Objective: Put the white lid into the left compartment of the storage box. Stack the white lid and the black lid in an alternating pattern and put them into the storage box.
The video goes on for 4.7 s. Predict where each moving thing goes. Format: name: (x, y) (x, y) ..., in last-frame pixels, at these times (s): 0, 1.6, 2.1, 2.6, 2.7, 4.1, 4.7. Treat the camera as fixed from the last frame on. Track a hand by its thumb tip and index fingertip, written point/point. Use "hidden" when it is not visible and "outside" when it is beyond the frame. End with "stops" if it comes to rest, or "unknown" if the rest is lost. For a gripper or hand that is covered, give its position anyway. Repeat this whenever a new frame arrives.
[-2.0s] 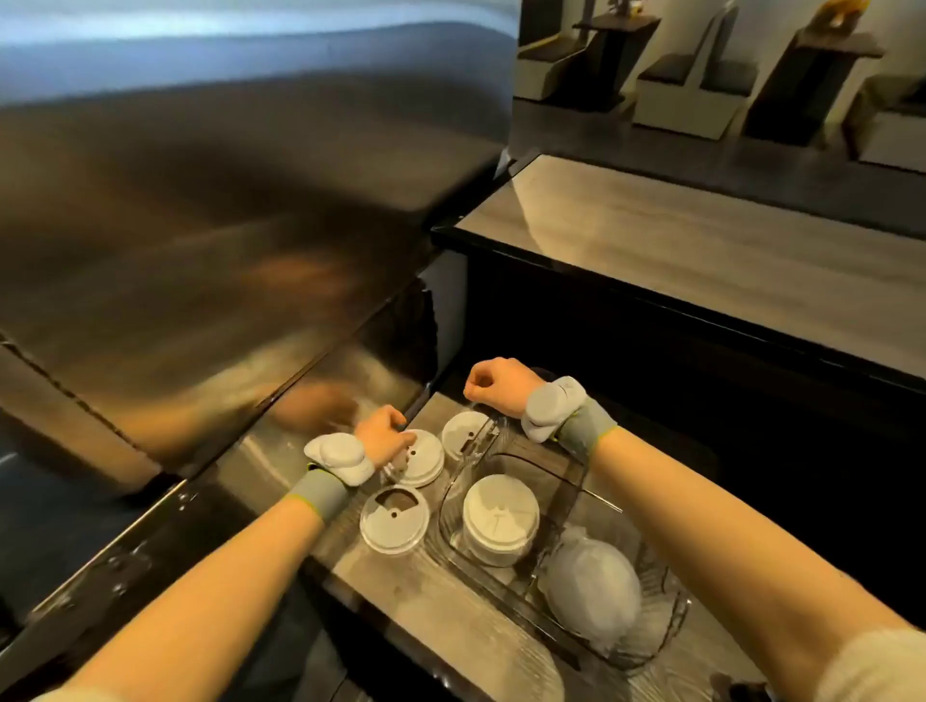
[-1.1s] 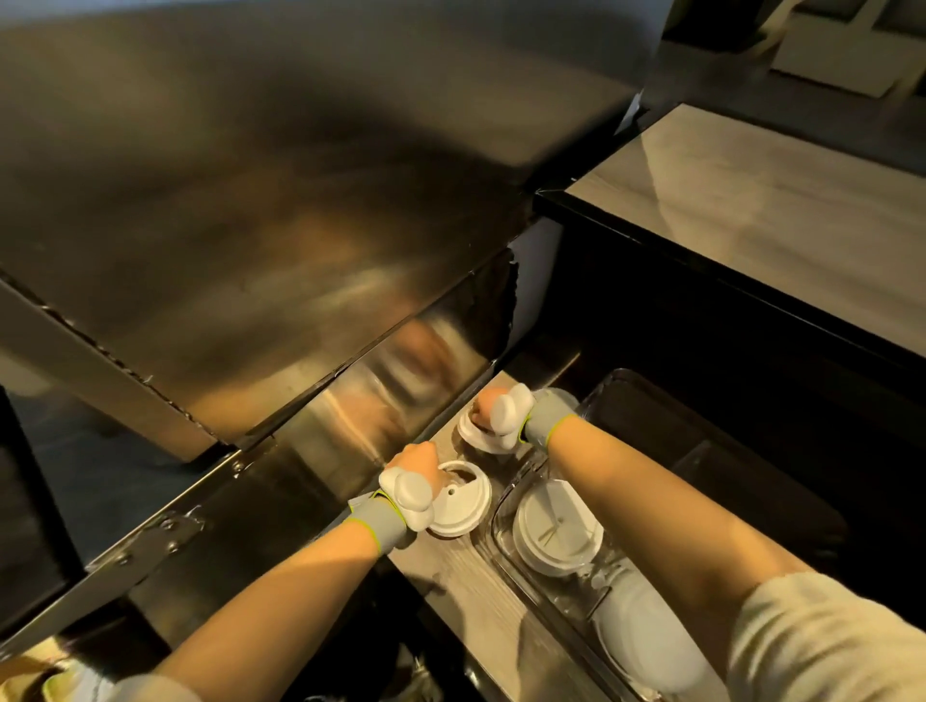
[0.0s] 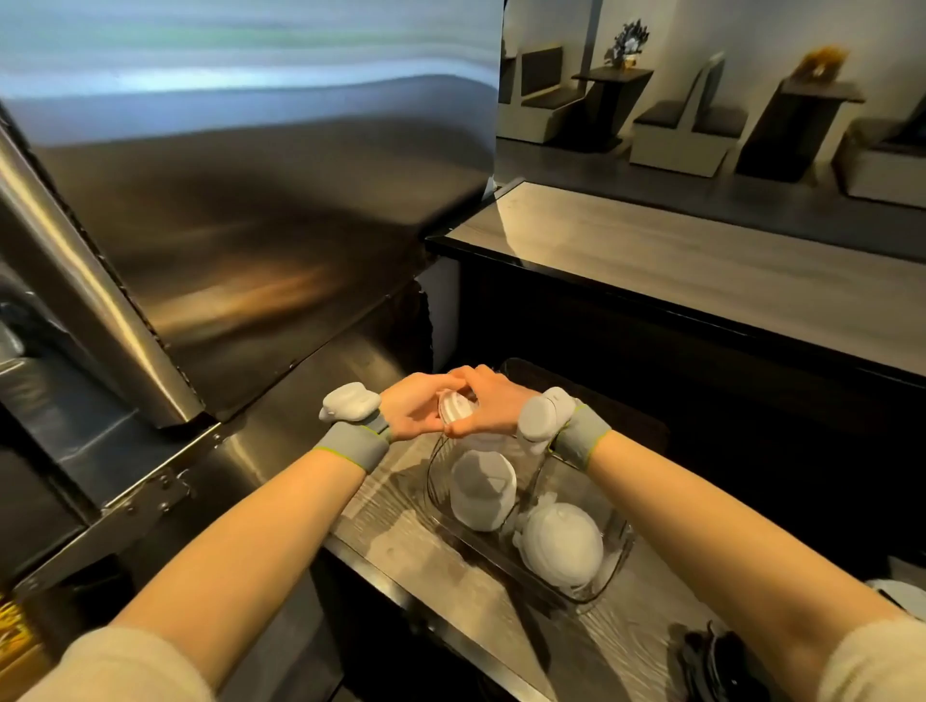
white cup lid: (462, 407) (485, 475) (485, 475) (485, 475) (485, 475) hidden hidden
white cup lid: (460, 399) (460, 399) (451, 395) (443, 391) (441, 379) (486, 471) (486, 471)
left hand: (464, 384)/(478, 390) (437, 400)/(433, 408) (432, 434)/(441, 434) (436, 405)/(431, 410) (431, 387)/(428, 398) (473, 379)/(477, 390) (721, 481)/(722, 492)
right hand: (444, 432)/(443, 379) (463, 373)/(461, 368) unknown

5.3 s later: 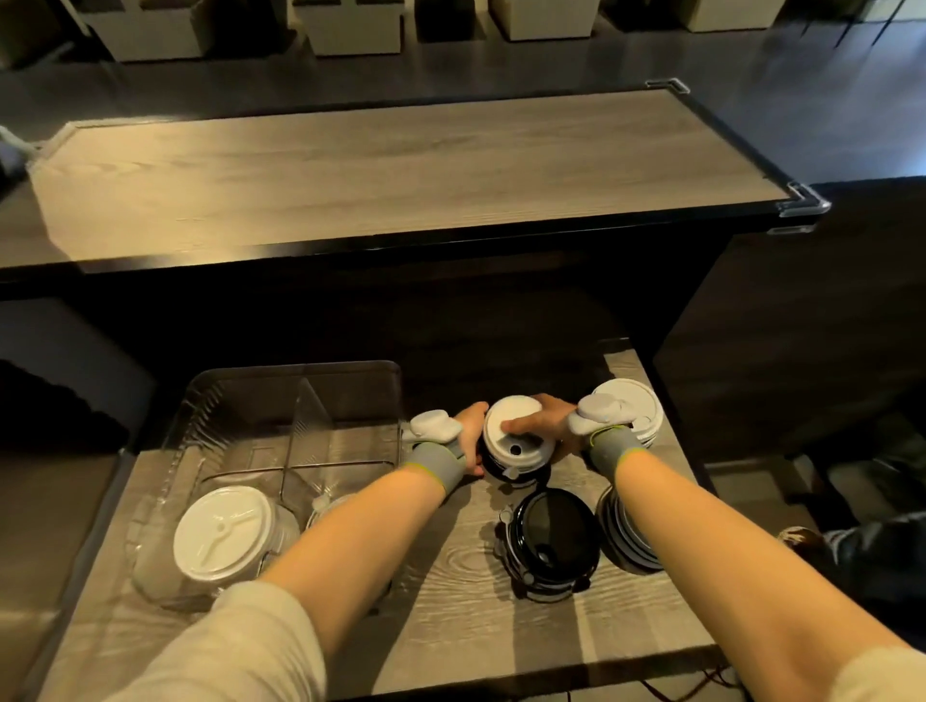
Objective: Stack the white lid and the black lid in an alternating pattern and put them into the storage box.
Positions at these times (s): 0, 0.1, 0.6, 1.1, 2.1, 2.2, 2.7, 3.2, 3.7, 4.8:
stack of mixed lids: (517, 439) (519, 440) (509, 398) (371, 369) (251, 393) (252, 394) (224, 395) (220, 426) (157, 437) (116, 453)
translucent cup lid: hidden hidden hidden hidden hidden hidden (316, 466) (346, 540) stops
white cup lid: hidden hidden hidden hidden hidden hidden (231, 373) (224, 406) (163, 412) (217, 529)
left hand: (512, 423)/(499, 426) (521, 435)/(481, 425) (480, 349)/(508, 391) (352, 330)/(366, 350) (218, 358)/(262, 375) (226, 353)/(269, 377) (208, 377)/(216, 371) (196, 410)/(206, 398) (73, 402)/(175, 394) (104, 423)/(106, 402)
right hand: (494, 425)/(523, 408) (494, 422)/(523, 408) (490, 364)/(506, 372) (367, 325)/(398, 302) (232, 368)/(282, 316) (237, 364)/(287, 318) (283, 491)/(301, 423) (291, 496)/(306, 467) (157, 454)/(187, 431) (125, 489)/(138, 408)

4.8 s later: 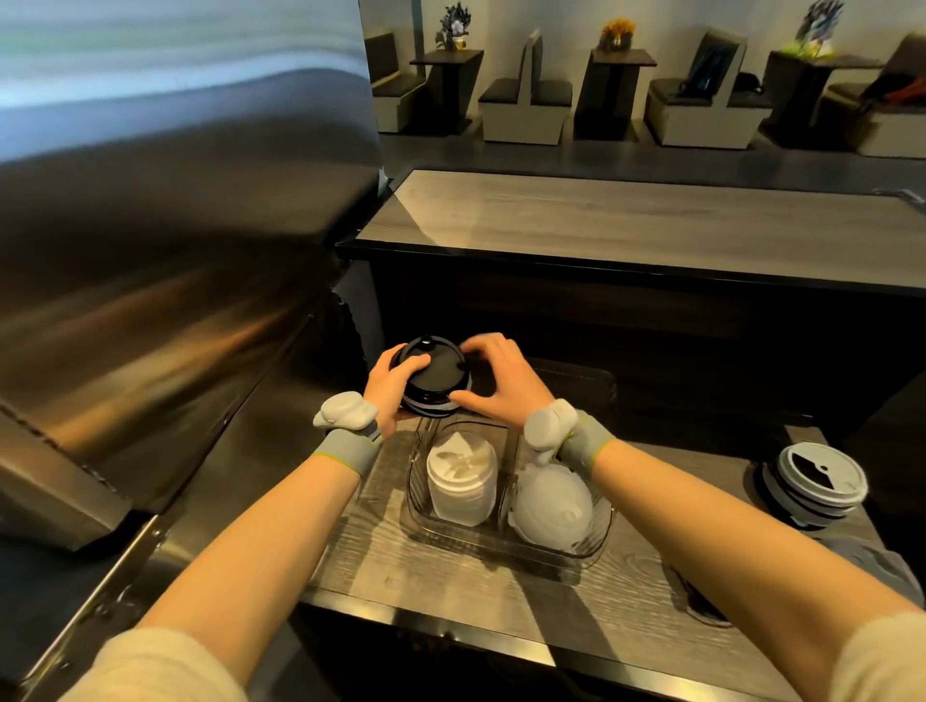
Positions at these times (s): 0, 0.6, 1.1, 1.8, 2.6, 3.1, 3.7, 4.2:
stack of mixed lids: (434, 378) (433, 362) (423, 356) (435, 354) (476, 371) (472, 374) (470, 375) (480, 385)
black cup lid: (433, 368) (462, 341) (485, 335) (486, 421) stops
white cup lid: hidden (425, 348) (412, 340) (428, 338) (555, 427) (555, 451) stops
translucent cup lid: hidden hidden hidden hidden (476, 364) (474, 365) (542, 456) (554, 504)
left hand: (427, 356)/(416, 346) (421, 358)/(428, 353) (402, 335)/(417, 337) (419, 338)/(432, 339) (447, 347)/(458, 344) (449, 345)/(463, 349) (452, 366)/(447, 355) (464, 372)/(459, 360)
right hand: (446, 400)/(456, 350) (453, 352)/(472, 319) (478, 344)/(489, 314) (454, 340)/(457, 311) (542, 421)/(554, 396) (467, 379)/(477, 327) (544, 479)/(527, 428) (514, 422)/(525, 388)

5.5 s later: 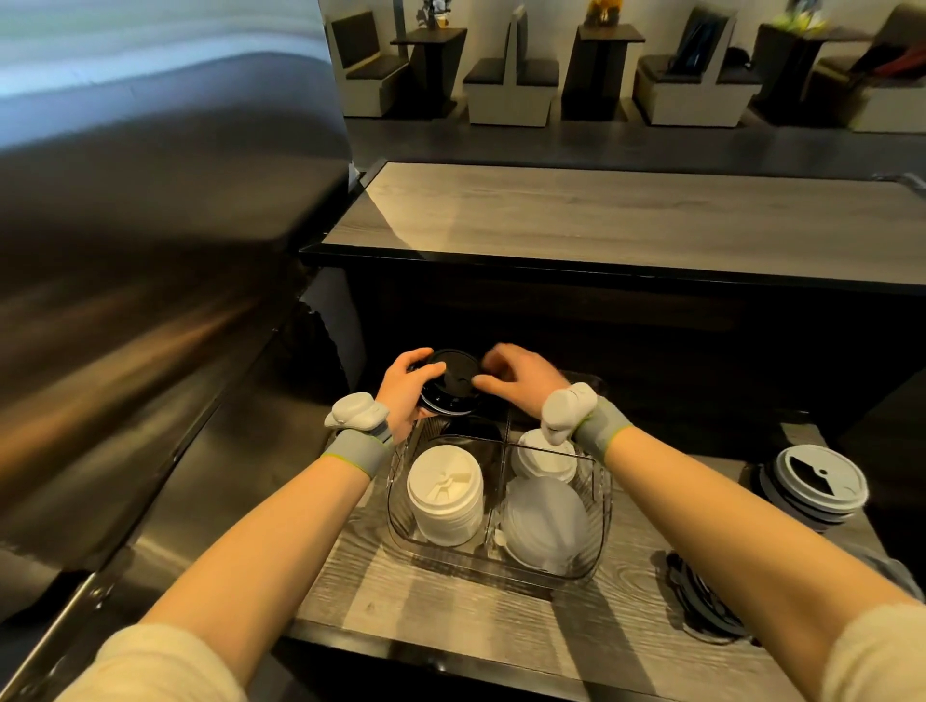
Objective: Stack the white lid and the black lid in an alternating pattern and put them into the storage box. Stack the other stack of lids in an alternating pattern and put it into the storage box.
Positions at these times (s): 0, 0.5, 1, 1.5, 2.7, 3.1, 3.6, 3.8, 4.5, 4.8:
stack of mixed lids: (451, 384) (434, 375) (397, 360) (450, 369) hidden hidden hidden hidden hidden hidden
stack of mixed lids: (813, 488) (813, 488) (813, 488) (813, 488) (813, 488) (813, 488) (813, 488) (813, 488) (803, 489) (792, 487)
black cup lid: (451, 378) (460, 360) (457, 407) (466, 425) hidden hidden hidden hidden hidden hidden
white cup lid: hidden (431, 371) (398, 359) (453, 364) (546, 450) stops
black cup lid: hidden hidden hidden hidden (468, 375) (463, 405) hidden hidden hidden hidden
left hand: (442, 367)/(435, 351) (415, 360)/(421, 348) (372, 357)/(375, 340) (431, 346)/(441, 345) (437, 355)/(428, 338) (410, 343)/(413, 337) (558, 347)/(571, 351) (637, 369)/(649, 373) (792, 461)/(757, 473) (807, 460)/(806, 479)
right hand: (475, 379)/(485, 363) (452, 360)/(464, 332) (457, 433)/(465, 390) (443, 391)/(461, 333) (460, 395)/(470, 345) (461, 423)/(461, 384) (627, 387)/(621, 383) (706, 410)/(698, 407) (802, 450)/(813, 458) (781, 451)/(783, 469)

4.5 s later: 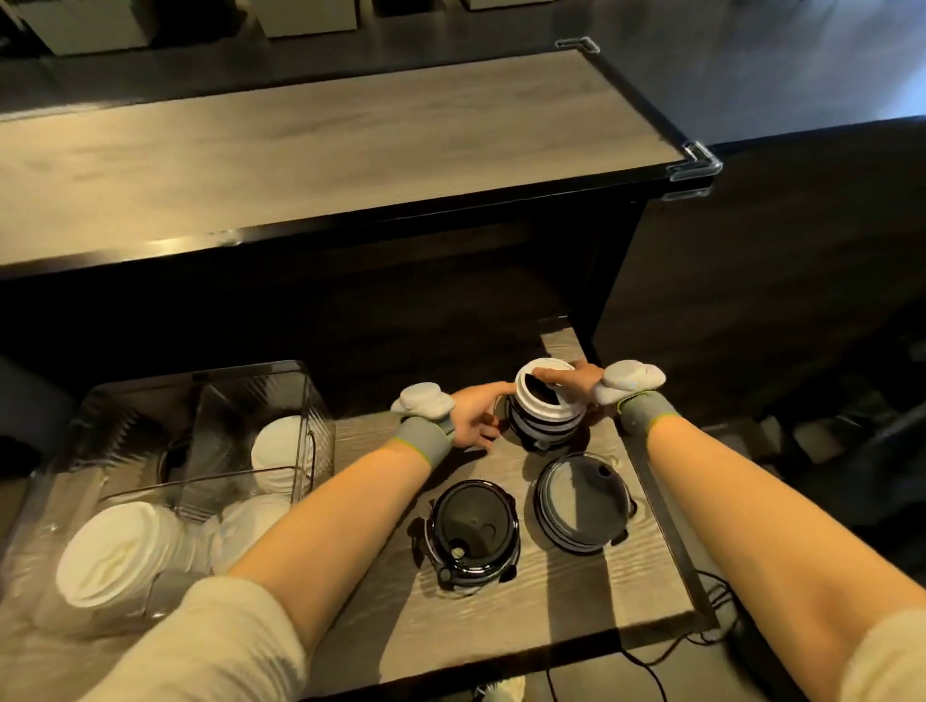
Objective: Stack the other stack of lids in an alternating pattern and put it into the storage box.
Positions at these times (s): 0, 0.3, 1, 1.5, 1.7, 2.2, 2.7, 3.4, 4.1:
stack of mixed lids: (547, 404) (537, 406) (433, 371) (211, 398) (151, 401) (55, 412) (12, 434) (10, 452) outside
white cup lid: hidden hidden hidden (197, 365) (123, 352) (35, 351) (82, 547) (96, 551) (96, 551)
black cup lid: hidden hidden hidden hidden hidden (35, 395) outside outside (108, 394)
left hand: (520, 386)/(508, 401) (534, 380)/(543, 396) (412, 344)/(425, 358) (174, 349)/(218, 367) (66, 345)/(153, 356) (13, 399)/(31, 406) outside outside outside
right hand: (533, 370)/(558, 367) (517, 375)/(536, 386) (419, 334)/(440, 321) (167, 410)/(191, 366) (98, 381)/(121, 354) (20, 383)/(43, 335) (87, 602)/(96, 527) outside (89, 412)/(130, 368)

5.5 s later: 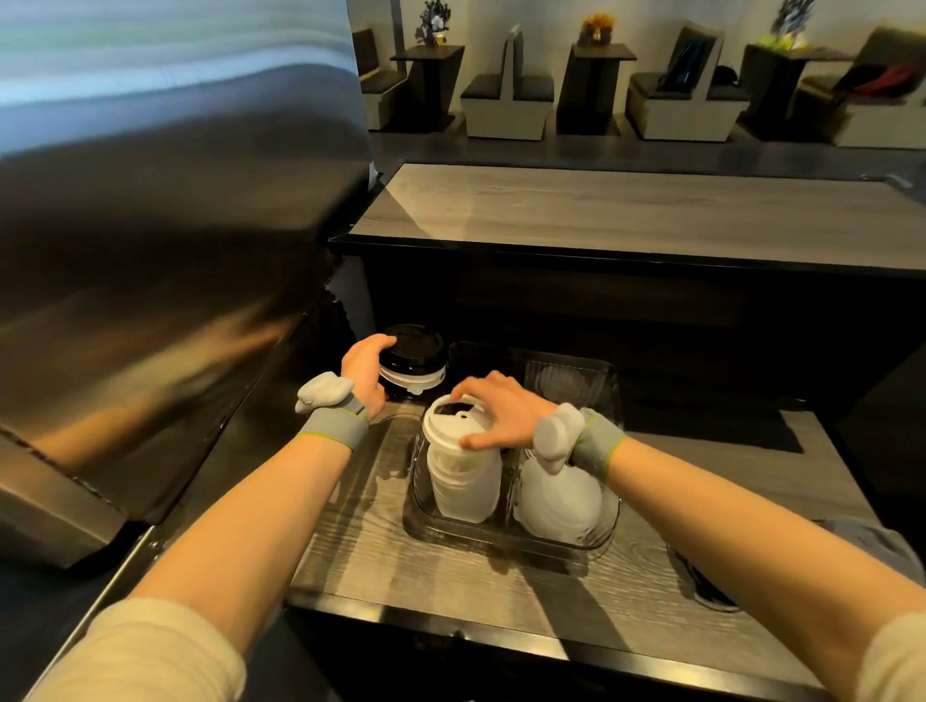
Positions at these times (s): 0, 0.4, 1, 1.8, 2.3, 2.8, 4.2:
stack of mixed lids: (412, 362) (422, 356) (475, 352) (492, 352) (423, 325) (449, 338) (518, 362)
white cup lid: (459, 423) (464, 446) stops
black cup lid: (412, 347) (422, 343) (481, 327) (508, 332) (493, 344) (481, 392) hidden
left hand: (395, 340)/(393, 340) (404, 334)/(400, 331) (457, 306)/(477, 321) (476, 314)/(481, 316) (396, 314)/(393, 306) (423, 326)/(420, 312) (498, 332)/(506, 333)
right hand: (459, 443)/(452, 400) (469, 470)/(452, 421) (465, 343)/(485, 305) (495, 325)/(510, 313) (473, 363)/(485, 335) (475, 350)/(488, 340) (513, 364)/(527, 328)

